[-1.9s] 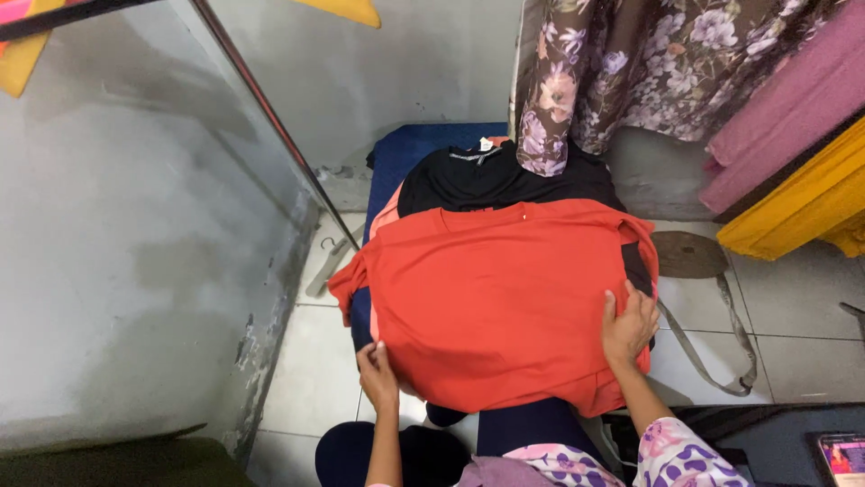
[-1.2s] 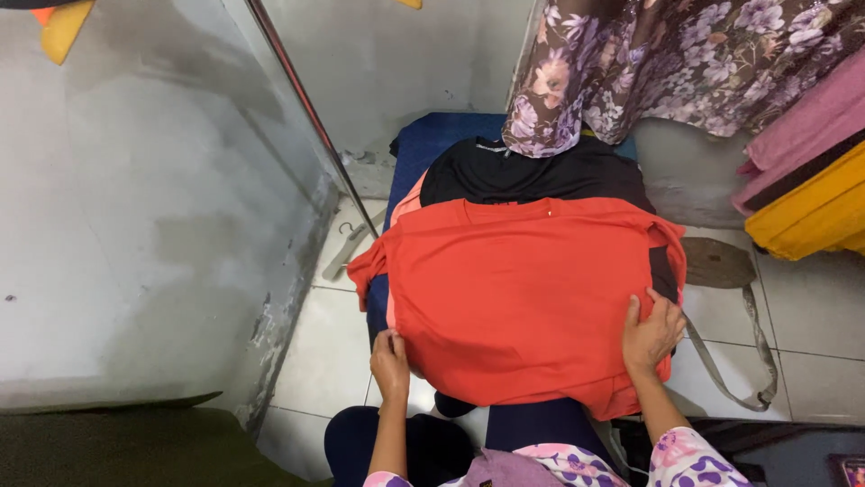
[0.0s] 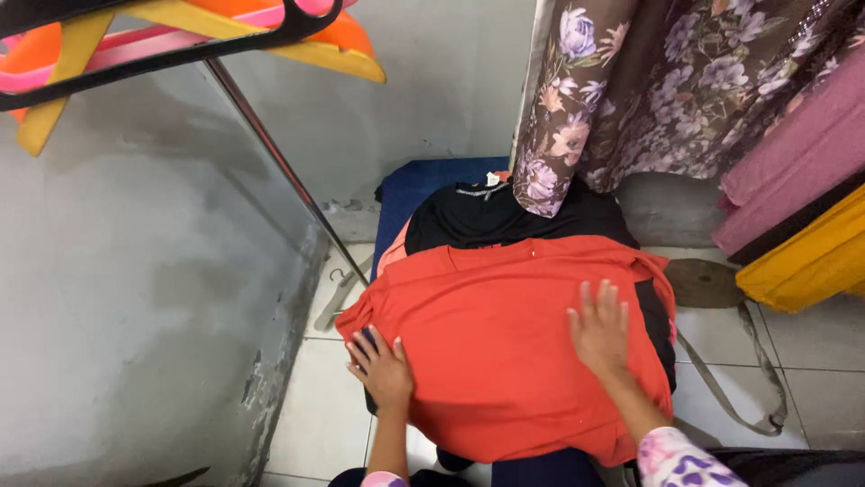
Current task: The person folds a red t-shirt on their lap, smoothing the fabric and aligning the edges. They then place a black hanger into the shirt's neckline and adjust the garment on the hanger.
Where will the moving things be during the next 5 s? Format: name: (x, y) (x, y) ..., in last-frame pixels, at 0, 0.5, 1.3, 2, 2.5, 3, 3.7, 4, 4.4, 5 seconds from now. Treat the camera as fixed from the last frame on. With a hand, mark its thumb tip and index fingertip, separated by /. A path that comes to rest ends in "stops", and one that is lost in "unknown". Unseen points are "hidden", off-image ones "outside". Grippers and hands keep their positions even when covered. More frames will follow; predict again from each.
red t-shirt: (511, 345) (509, 354) (514, 347) (512, 348) (513, 331) (513, 332) (506, 328) (506, 329) (510, 327) (513, 336)
left hand: (399, 339)/(372, 326) (445, 320)/(418, 296) (420, 357)/(400, 335) (386, 383)/(383, 385) (359, 299)/(357, 301) (497, 346)/(483, 314) (449, 394)/(462, 399) (458, 394)/(467, 398) (448, 401)/(455, 402) (441, 424)/(446, 431)
right hand: (570, 310)/(582, 282) (567, 305)/(578, 271) (599, 337)/(609, 310) (650, 346)/(647, 343) (651, 262)/(655, 256) (547, 337)/(546, 305) (603, 365)/(601, 367) (612, 359)/(621, 353) (602, 384)/(595, 373) (599, 408)/(589, 399)

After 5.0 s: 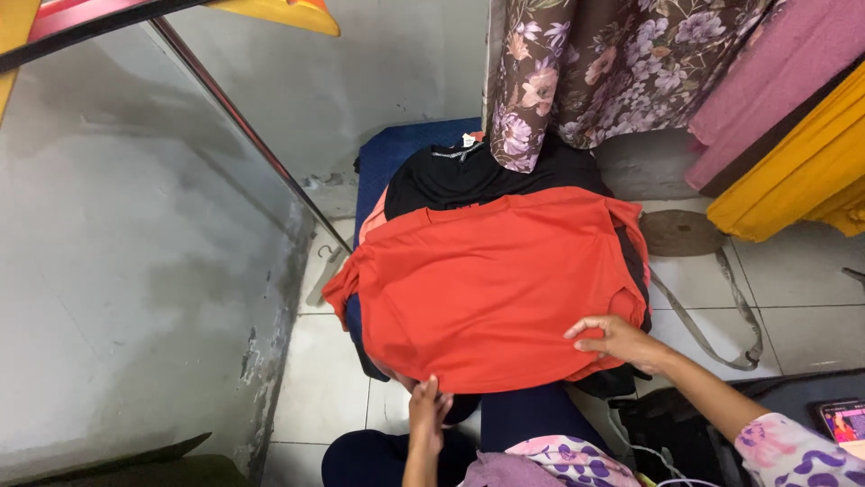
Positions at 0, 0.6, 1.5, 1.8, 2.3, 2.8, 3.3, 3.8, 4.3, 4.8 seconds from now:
red t-shirt: (495, 289) (490, 294) (495, 297) (496, 295) (497, 295) (497, 298) (497, 295) (491, 296) (502, 322) (494, 320)
left hand: (432, 379)/(437, 384) (458, 290)/(450, 270) (372, 317)/(367, 319) (368, 315)/(363, 318) (347, 334)/(345, 335) (434, 330)/(438, 317) (392, 317)/(353, 313) (375, 312)/(360, 304) (393, 348)/(381, 342) (426, 308)/(399, 287)
right hand: (577, 349)/(568, 341) (468, 303)/(454, 284) (607, 259)/(616, 258) (612, 266)/(620, 267) (645, 270)/(652, 272) (546, 291)/(545, 269) (574, 272)/(580, 248) (608, 260)/(601, 257) (598, 332)/(606, 328) (550, 285)/(555, 252)

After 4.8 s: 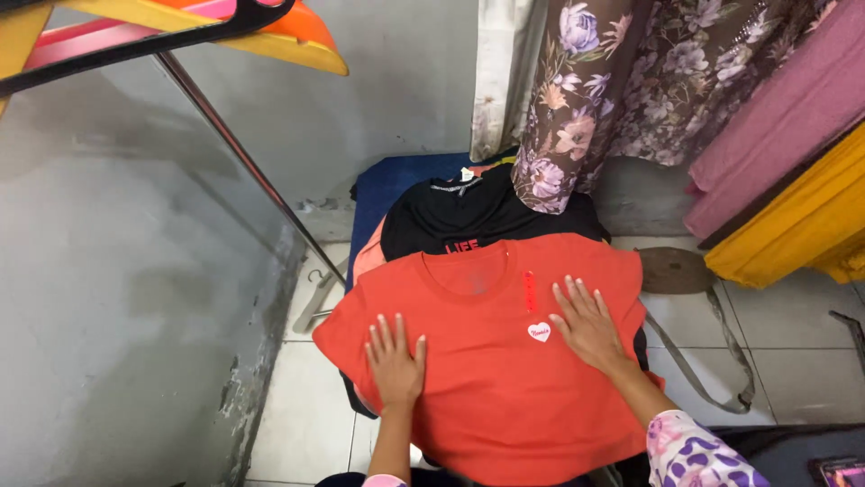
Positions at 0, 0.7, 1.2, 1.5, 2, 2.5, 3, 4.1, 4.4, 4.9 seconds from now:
red t-shirt: (495, 354) (496, 345) (499, 334) (504, 318) (453, 341) (453, 341) (453, 341) (532, 355) (520, 364) (508, 377)
black plastic hanger: (88, 49) (88, 49) (88, 49) (88, 49) (141, 21) (97, 13) (467, 220) (556, 262) (538, 264) (439, 284)
left hand: (424, 339)/(397, 316) (435, 279)/(412, 259) (416, 293)/(390, 278) (442, 317)/(414, 296) (480, 369)/(428, 323) (481, 362)/(429, 317) (487, 363)/(435, 316) (429, 279)/(422, 280) (423, 272)/(415, 274) (424, 276)/(409, 270)
right hand: (552, 318)/(558, 284) (510, 272)/(512, 245) (512, 272)/(515, 238) (517, 256)/(515, 226) (233, 15)/outside outside (542, 191)/(522, 165) (626, 260)/(615, 243) (605, 263)/(595, 247) (497, 283)/(493, 275)

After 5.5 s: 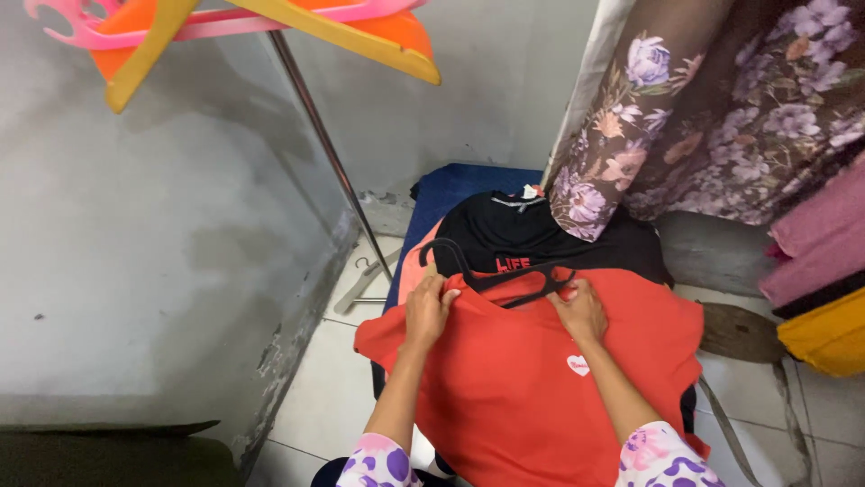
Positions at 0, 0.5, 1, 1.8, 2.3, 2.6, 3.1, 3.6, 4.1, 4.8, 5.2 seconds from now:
red t-shirt: (534, 384) (526, 388) (530, 387) (523, 382) (534, 367) (529, 370) (531, 355) (525, 352) (526, 354) (530, 354) (540, 361)
black plastic hanger: (473, 281) (475, 287) (481, 287) (498, 281) (543, 263) (538, 266) (522, 257) stops
left hand: (458, 292)/(449, 287) (458, 298)/(454, 294) (462, 295)/(460, 294) (443, 287)/(443, 286) (416, 306)/(403, 296) (433, 305)/(422, 290) (505, 330)/(488, 302) (424, 307)/(396, 293) (371, 312)/(362, 315) (495, 319)/(478, 291) (462, 347)/(444, 322)
right hand: (551, 295)/(569, 286) (587, 286)/(591, 282) (587, 274)/(588, 271) (522, 285)/(520, 267) (604, 255)/(605, 235) (562, 277)/(564, 260) (530, 275)/(539, 244) (595, 317)/(600, 289) (597, 307)/(611, 281) (539, 347)/(548, 312) (595, 374)/(598, 345)

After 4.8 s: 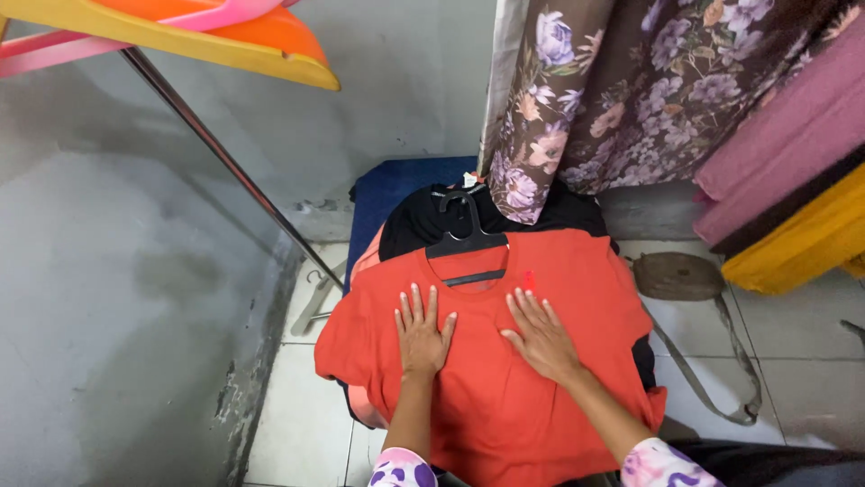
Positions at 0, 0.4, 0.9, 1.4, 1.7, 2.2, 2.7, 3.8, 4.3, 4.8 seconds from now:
red t-shirt: (489, 354) (495, 352) (488, 346) (497, 348) (491, 351) (491, 355) (491, 360) (506, 360) stops
left hand: (456, 315)/(434, 289) (427, 351)/(405, 328) (378, 380)/(374, 386) (355, 370)/(359, 379) (365, 387)/(362, 399) (447, 345)/(424, 321) (416, 347)/(390, 326) (415, 297)/(387, 279) (350, 343)/(345, 341) (353, 300)/(334, 294)
right hand: (504, 334)/(507, 297) (561, 350)/(560, 321) (618, 324)/(630, 326) (662, 321)/(664, 324) (643, 334)/(647, 336) (533, 332)/(540, 296) (528, 291)/(535, 253) (454, 330)/(444, 301) (459, 331)/(447, 303) (459, 335)/(447, 307)

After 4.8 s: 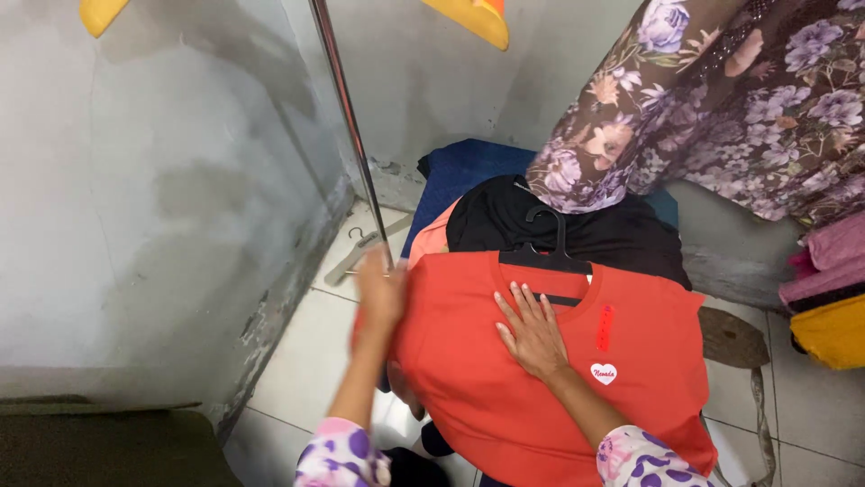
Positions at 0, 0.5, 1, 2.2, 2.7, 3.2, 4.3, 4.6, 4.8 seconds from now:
red t-shirt: (541, 371) (541, 372) (533, 362) (523, 361) (520, 355) (527, 355) (524, 367) (534, 327) (530, 320)
black plastic hanger: (551, 262) (551, 262) (551, 262) (551, 262) (551, 262) (551, 262) (546, 256) (549, 207) (546, 198)
left hand: (407, 260)/(390, 248) (467, 287)/(441, 263) (498, 319)/(488, 292) (494, 323)/(480, 292) (490, 320)/(481, 291) (446, 325)/(430, 295) (509, 354)/(494, 318) (515, 334)/(498, 297) (514, 332)/(496, 294)
right hand: (499, 326)/(495, 296) (499, 324)/(495, 294) (508, 348)/(510, 314) (579, 295)/(599, 265) (619, 314)/(651, 295) (606, 353)/(618, 327) (561, 264)/(560, 243) (571, 213)/(571, 193) (566, 203)/(570, 181)

